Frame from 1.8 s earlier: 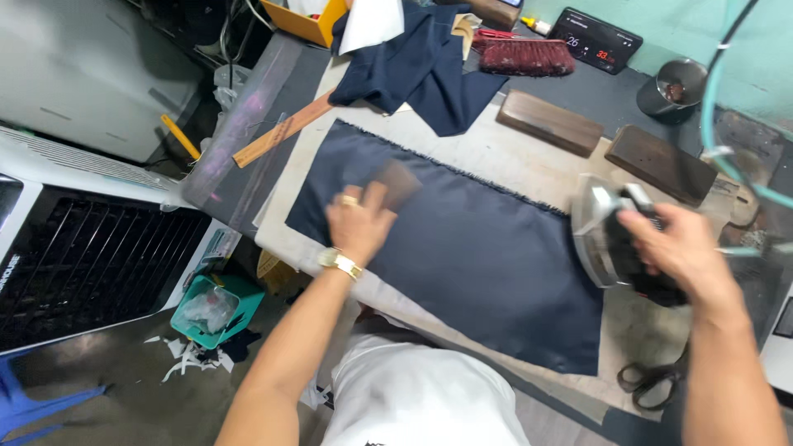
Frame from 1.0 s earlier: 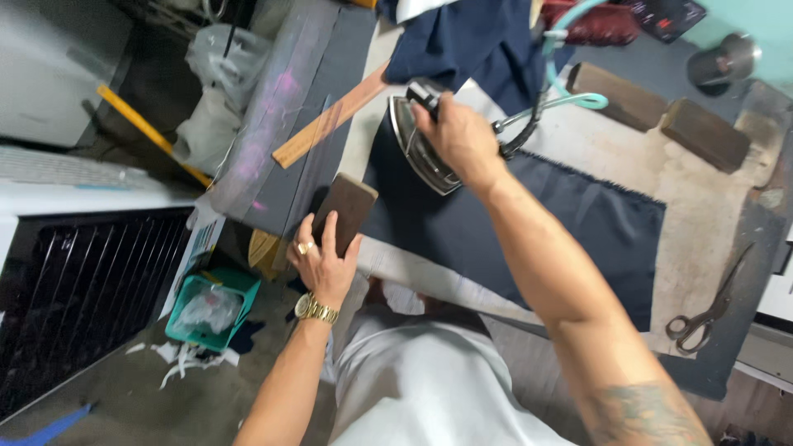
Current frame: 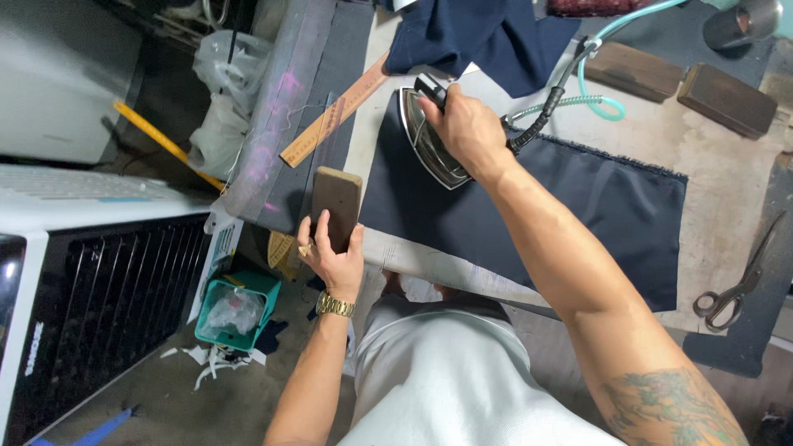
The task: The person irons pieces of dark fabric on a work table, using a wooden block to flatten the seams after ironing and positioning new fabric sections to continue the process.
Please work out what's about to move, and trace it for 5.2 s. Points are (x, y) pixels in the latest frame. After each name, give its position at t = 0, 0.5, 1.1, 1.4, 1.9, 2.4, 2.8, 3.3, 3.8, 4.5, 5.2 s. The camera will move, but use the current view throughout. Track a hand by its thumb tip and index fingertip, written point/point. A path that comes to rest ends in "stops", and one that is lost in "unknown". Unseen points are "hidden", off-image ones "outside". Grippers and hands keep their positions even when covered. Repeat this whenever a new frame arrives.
steam iron: (440, 136) (428, 200) (462, 157) (473, 176) (471, 208) (515, 186) (499, 249) (580, 165) (548, 273) (615, 199) (642, 305)
wooden pressing block: (335, 208) (330, 212) (379, 197) (384, 195) (389, 194) (392, 192) (393, 186) (478, 216) (485, 216) (494, 210) (500, 204)
left hand: (360, 224)/(326, 212) (349, 225)/(315, 213) (381, 212)/(363, 187) (382, 210)/(364, 186) (386, 210)/(368, 186) (384, 209)/(367, 184) (391, 207)/(373, 183) (467, 230)/(456, 209) (464, 223)/(452, 207) stops
right hand: (420, 103)/(451, 109) (406, 208)/(432, 198) (460, 127)/(480, 135) (461, 170)/(483, 165) (469, 195)/(491, 186) (514, 186)/(535, 182) (496, 256)/(521, 250) (594, 146)/(614, 155) (560, 312)/(583, 287) (637, 225)/(653, 210) (661, 338)/(707, 328)

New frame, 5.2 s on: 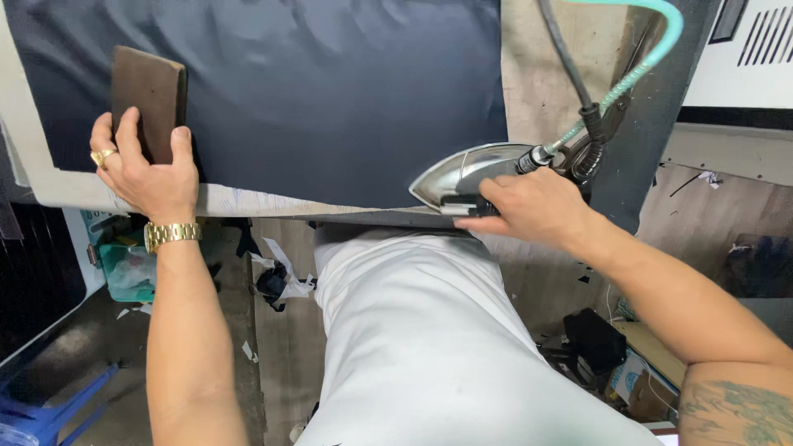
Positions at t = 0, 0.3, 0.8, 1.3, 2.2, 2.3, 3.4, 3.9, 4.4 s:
steam iron: (477, 183) (481, 103) hidden hidden outside stops
wooden pressing block: (149, 104) (146, 103) (455, 149) (23, 74) hidden hidden outside stops
dark satin fabric panel with frayed edge: (285, 87) (285, 87) (285, 87) (285, 87) (325, 99) (302, 97) (304, 104) stops
navy sleeve piece with chalk lines: outside outside outside outside outside outside outside (310, 86) (327, 67)
left hand: (179, 132)/(138, 112) (180, 132)/(136, 112) (441, 179)/(446, 147) (75, 93)/(21, 80) outside outside (269, 71)/(265, 75) (93, 25)/(72, 11) outside
right hand: (460, 226)/(510, 202) (466, 89)/(515, 90) unknown

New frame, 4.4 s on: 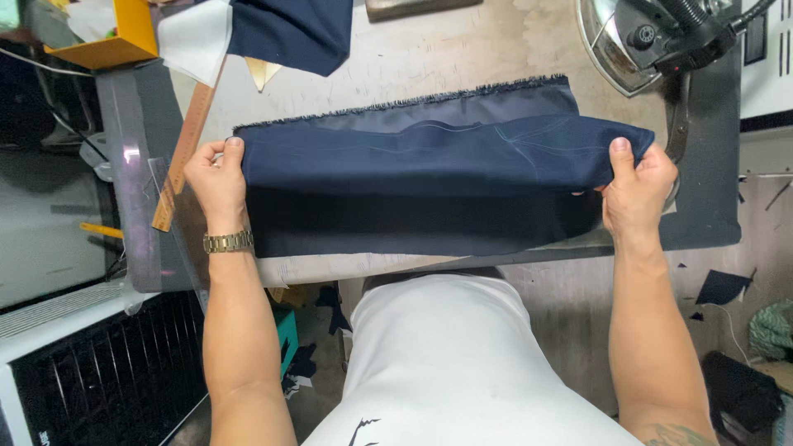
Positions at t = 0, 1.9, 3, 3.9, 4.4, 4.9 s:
steam iron: (638, 37) (638, 37) (623, 40) (245, 201) (239, 206) (226, 270)
wooden pressing block: (207, 239) (207, 239) (201, 237) (200, 235) (181, 252) (177, 251)
navy sleeve piece with chalk lines: (434, 155) (407, 188) stops
left hand: (239, 140)/(242, 152) (262, 226)/(250, 214) (235, 266)/(216, 259) (227, 249)/(194, 244) (202, 271)/(170, 261) (200, 269)/(168, 264)
right hand: (613, 141)/(613, 162) (610, 137)/(619, 131) (631, 21)/(644, 33) (237, 183)/(275, 167) (236, 182)/(266, 170) (232, 275)/(254, 252)

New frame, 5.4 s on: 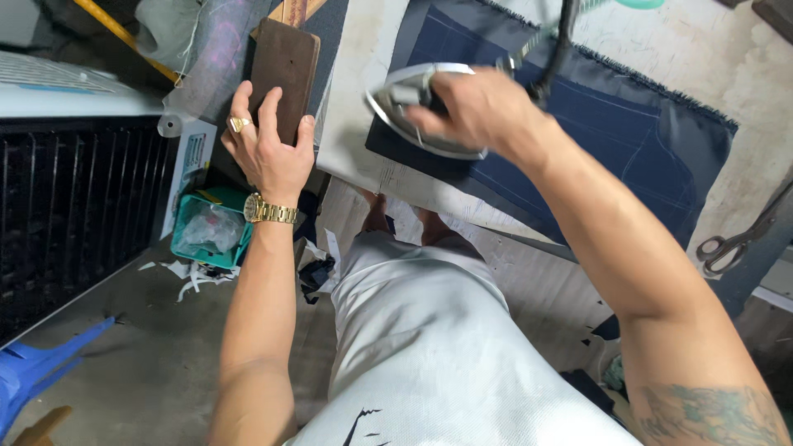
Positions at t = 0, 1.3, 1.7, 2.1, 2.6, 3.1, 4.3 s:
steam iron: (428, 111) (505, 140) (464, 69) (577, 118) (477, 142) (504, 175) (520, 87)
wooden pressing block: (283, 81) (321, 120) (320, 118) (323, 110) (322, 133) (329, 124) (343, 84)
left hand: (306, 120)/(281, 92) (340, 122)/(315, 105) (339, 122)/(315, 107) (341, 123)/(317, 104) (336, 121)/(303, 103) (340, 118)/(314, 100) (348, 113)/(322, 98)
right hand: (409, 112)/(447, 106) (496, 131)/(534, 125) (452, 33)/(478, 30) (576, 92)/(605, 103) (464, 153)/(495, 133) (487, 184)/(520, 165) (507, 71)/(542, 66)

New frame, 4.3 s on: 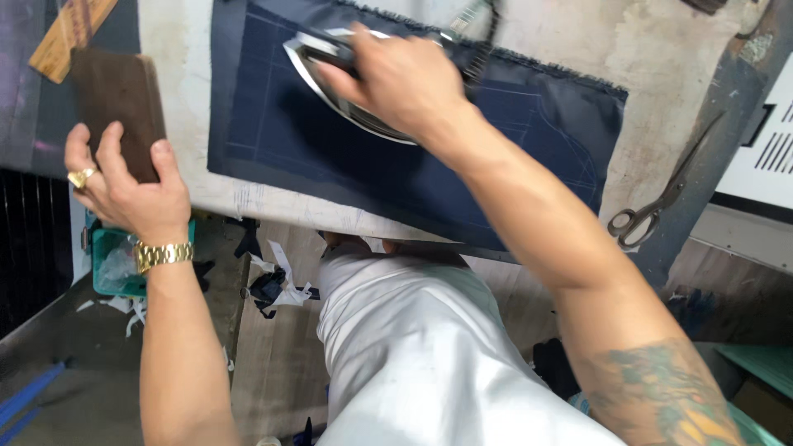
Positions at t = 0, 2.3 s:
steam iron: (357, 84) (367, 185)
wooden pressing block: (120, 111) (202, 222)
left hand: (160, 139)/(123, 127) (287, 308)/(279, 300)
right hand: (326, 71)/(371, 59) (342, 186)/(356, 158)

